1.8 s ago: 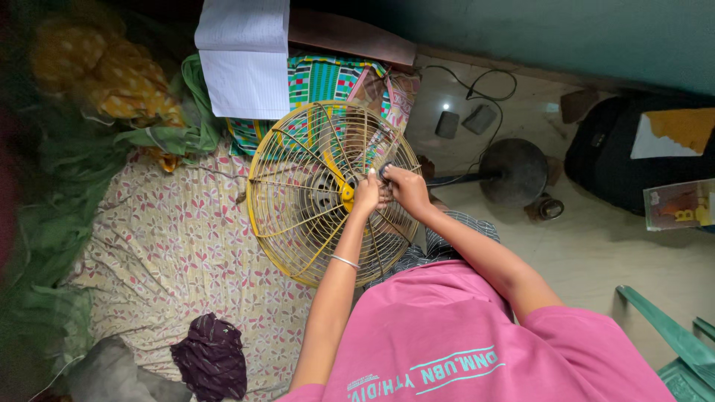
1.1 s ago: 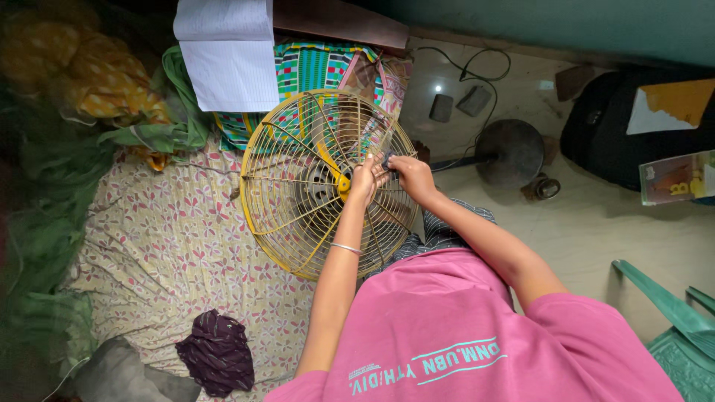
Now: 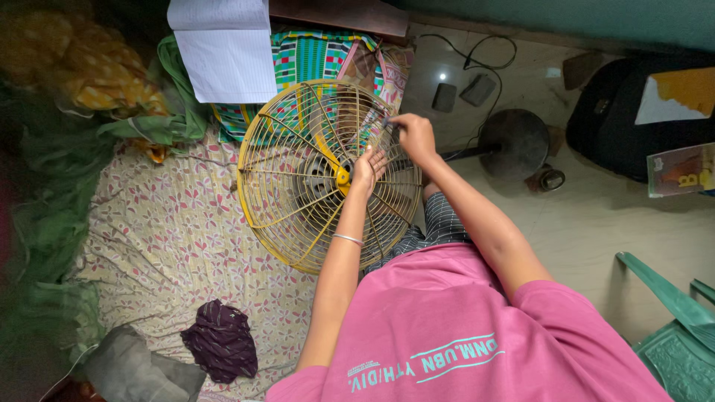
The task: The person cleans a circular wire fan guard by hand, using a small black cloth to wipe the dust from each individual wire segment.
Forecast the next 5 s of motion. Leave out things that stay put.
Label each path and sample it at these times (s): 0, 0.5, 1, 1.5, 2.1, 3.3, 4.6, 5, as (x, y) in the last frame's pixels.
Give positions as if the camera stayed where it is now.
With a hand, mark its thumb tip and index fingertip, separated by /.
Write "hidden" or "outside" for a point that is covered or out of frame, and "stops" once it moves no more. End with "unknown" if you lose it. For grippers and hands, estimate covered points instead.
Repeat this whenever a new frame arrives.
small black cloth: (392, 126) (415, 129) (351, 193) (373, 214) (344, 180) hidden hidden (377, 175)
left hand: (369, 141)/(380, 143) (361, 159)/(357, 157) (338, 190)/(377, 187) (303, 235)/(305, 220) (317, 226)/(307, 213) (309, 214)/(309, 200) (302, 214)/(289, 198) (306, 213)/(292, 198)
right hand: (405, 126)/(395, 119) (424, 133)/(415, 125) (380, 200)/(363, 193) (385, 214)/(368, 207) (348, 194)/(351, 196) (356, 190)/(349, 192) (361, 194)/(352, 204) (379, 185)/(382, 180)

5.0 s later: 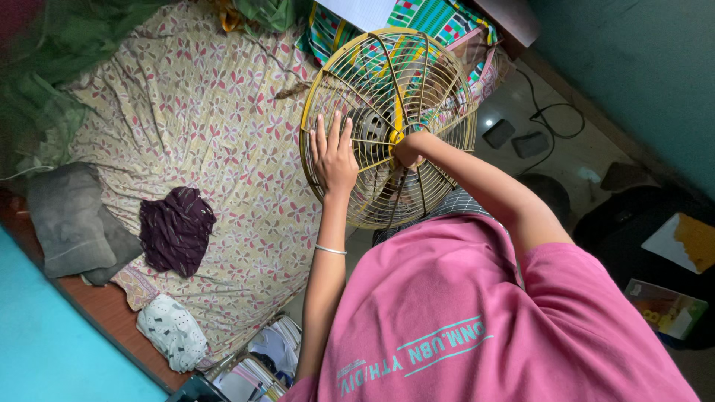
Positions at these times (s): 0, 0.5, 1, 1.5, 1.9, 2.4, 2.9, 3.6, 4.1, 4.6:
small black cloth: (411, 164) (406, 171) hidden hidden hidden hidden (421, 147) (411, 160) (435, 106) hidden
yellow fan blade: (397, 136) (397, 136) (397, 136) (397, 136) (393, 144) (384, 152) (354, 157) (354, 157) (354, 157) (425, 68)
left hand: (349, 143)/(348, 120) (349, 142)/(349, 121) (349, 141)/(349, 121) (347, 140)/(347, 120) (346, 141)/(346, 120) (349, 142)/(350, 121) (353, 137)/(350, 116) (406, 152)/(408, 149) (398, 63)/(403, 55) (413, 6)/outside
right hand: (407, 172)/(411, 171) (411, 164)/(408, 168) (413, 165)/(415, 165) (408, 166)/(409, 167) (413, 162)/(414, 162) (390, 139)/(379, 137) (436, 148)/(429, 139) (421, 158)/(420, 157) (438, 109)/(442, 100) (431, 82)/(437, 80)

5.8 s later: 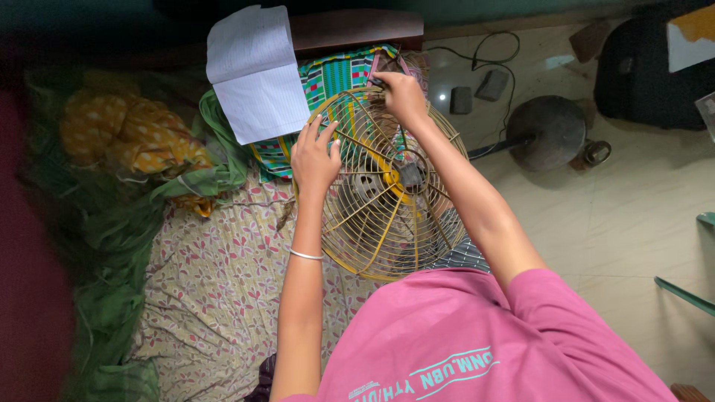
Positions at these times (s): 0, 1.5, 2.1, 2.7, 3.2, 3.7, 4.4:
small black cloth: (379, 82) (377, 147) (389, 82) (384, 103) (380, 120) (403, 121) (416, 104)
left hand: (335, 143)/(335, 123) (330, 142)/(326, 123) (327, 146)/(321, 128) (322, 138)/(316, 119) (318, 138)/(314, 120) (317, 144)/(312, 127) (321, 142)/(319, 123)
right hand: (387, 85)/(376, 72) (391, 150)/(374, 140) (395, 86)/(386, 81) (382, 92)/(370, 85) (390, 127)/(378, 118) (415, 121)/(396, 116) (427, 109)/(409, 98)

